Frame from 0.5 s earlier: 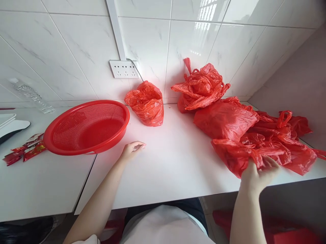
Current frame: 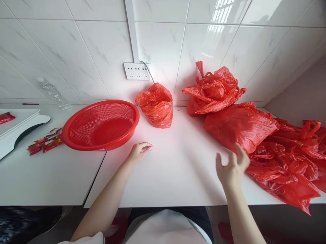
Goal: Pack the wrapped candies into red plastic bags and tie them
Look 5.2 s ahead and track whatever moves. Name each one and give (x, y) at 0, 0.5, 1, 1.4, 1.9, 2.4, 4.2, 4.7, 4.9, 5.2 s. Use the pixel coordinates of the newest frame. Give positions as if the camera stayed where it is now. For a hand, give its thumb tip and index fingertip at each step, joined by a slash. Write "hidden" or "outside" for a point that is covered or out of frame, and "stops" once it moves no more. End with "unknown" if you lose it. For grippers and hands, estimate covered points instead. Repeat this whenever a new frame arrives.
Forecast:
red plastic bag stuffed with spare bags: (156, 105) (156, 105) (156, 105) (156, 105) (167, 99) (165, 118) (172, 121) (185, 120) (181, 114) (173, 105)
red plastic bag with loop handles: hidden hidden hidden hidden hidden hidden hidden (226, 68) (242, 67) (180, 126)
left hand: (152, 148)/(154, 148) (150, 150)/(153, 150) (67, 156)/(72, 156) (105, 150)/(103, 146) (94, 151)/(90, 145) (167, 134)/(167, 120) (173, 125)/(159, 105) (170, 113)/(169, 114) (168, 105)/(166, 106) (165, 115)/(168, 116)
right hand: (217, 155)/(221, 147) (147, 134)/(144, 126) (158, 141)/(156, 135) (178, 103)/(173, 101) (178, 90)/(175, 94) (162, 110)/(164, 111) (166, 104)/(164, 106) (227, 59)/(217, 57) (240, 62)/(229, 57) (186, 130)/(184, 128)

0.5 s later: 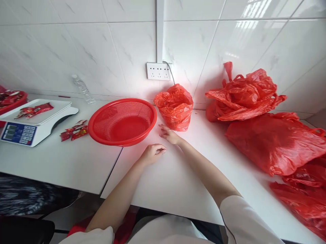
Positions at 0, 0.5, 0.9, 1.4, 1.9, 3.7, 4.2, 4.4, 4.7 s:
red plastic bag stuffed with spare bags: (175, 107) (175, 107) (175, 107) (192, 100) (189, 121) (195, 124) (204, 124) (201, 117) (194, 106)
red plastic bag with loop handles: hidden hidden hidden hidden hidden hidden (276, 68) (303, 68) (202, 131)
left hand: (165, 151)/(168, 151) (92, 147)/(95, 147) (123, 145)/(122, 141) (114, 144)/(110, 139) (187, 137)/(188, 123) (194, 128)/(181, 106) (189, 115)/(187, 116) (188, 107)/(185, 107) (187, 117)/(188, 118)
right hand: (162, 134)/(160, 125) (173, 142)/(171, 136) (200, 105)/(195, 102) (201, 91)/(197, 95) (182, 111)/(183, 113) (189, 105)/(186, 107) (280, 57)/(265, 54) (302, 61)/(286, 54) (210, 136)/(206, 133)

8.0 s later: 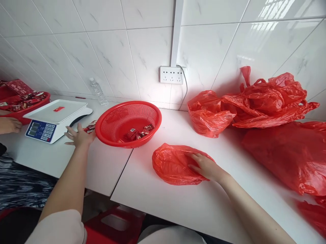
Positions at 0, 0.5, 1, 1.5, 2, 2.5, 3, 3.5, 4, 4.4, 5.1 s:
red plastic bag with loop handles: (179, 165) (179, 161) (177, 161) (178, 160) (177, 158) (180, 159) stops
handful of red wrapped candies: (139, 134) (139, 134) (146, 129) (141, 129) (154, 112) (182, 153) (181, 154) (181, 154) (180, 155) (179, 156) (180, 157)
left hand: (99, 131)/(81, 125) (120, 117)/(115, 108) (140, 139)/(153, 131) (140, 132)/(142, 131) (153, 111)/(150, 111) (185, 152)/(183, 150) (182, 153)/(180, 150) (181, 153)/(181, 150) (180, 154)/(184, 151) (169, 150)/(183, 144) (131, 141)/(128, 131)
right hand: (191, 164)/(186, 154) (188, 161)/(185, 153) (187, 160)/(185, 153) (187, 160)/(184, 151) (186, 158)/(184, 149) (187, 158)/(185, 152) (187, 158)/(184, 151) (187, 158)/(185, 153) (187, 159)/(184, 149) (188, 159)/(185, 147) (187, 159)/(185, 151)

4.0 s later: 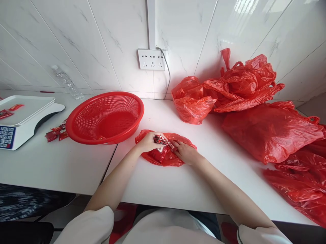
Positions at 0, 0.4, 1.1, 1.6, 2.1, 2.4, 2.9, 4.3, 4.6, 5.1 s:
red plastic bag with loop handles: (165, 150) (165, 150) (165, 151) (165, 151) (169, 151) (170, 149) (169, 149) (168, 147) (164, 142) (165, 148)
left hand: (164, 146)/(167, 142) (153, 143)/(166, 136) (112, 138)/(109, 127) (110, 128)/(110, 128) (162, 141)/(164, 141) (148, 141)/(147, 132) (142, 144)/(137, 149) (185, 116)/(186, 126) (167, 135)/(167, 123) unknown
right hand: (172, 149)/(169, 140) (173, 149)/(170, 138) (172, 150)/(170, 141) (172, 150)/(170, 143) (175, 150)/(171, 138) (199, 153)/(198, 148) (202, 148)/(204, 151) (184, 161)/(182, 113) (168, 152)/(164, 146) (171, 149)/(170, 150)

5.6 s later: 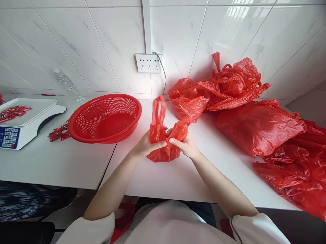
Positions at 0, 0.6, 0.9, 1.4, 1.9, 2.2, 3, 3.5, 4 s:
red plastic bag with loop handles: (165, 144) (164, 149) (162, 152) (159, 154) (166, 148) (168, 151) (168, 141) (171, 152) (170, 148)
left hand: (167, 143)/(169, 132) (152, 116)/(163, 119) (173, 131)/(174, 126) (162, 122)/(174, 127) (175, 131)/(174, 141) (166, 135)/(174, 130) (144, 134)/(152, 127) (171, 157)/(171, 141) (165, 151)/(166, 152)
right hand: (169, 141)/(168, 137) (182, 120)/(184, 131) (165, 140)/(166, 136) (182, 136)/(182, 137) (176, 125)/(166, 123) (173, 127)/(163, 132) (189, 120)/(181, 124) (176, 160)/(168, 142) (172, 150)/(167, 145)

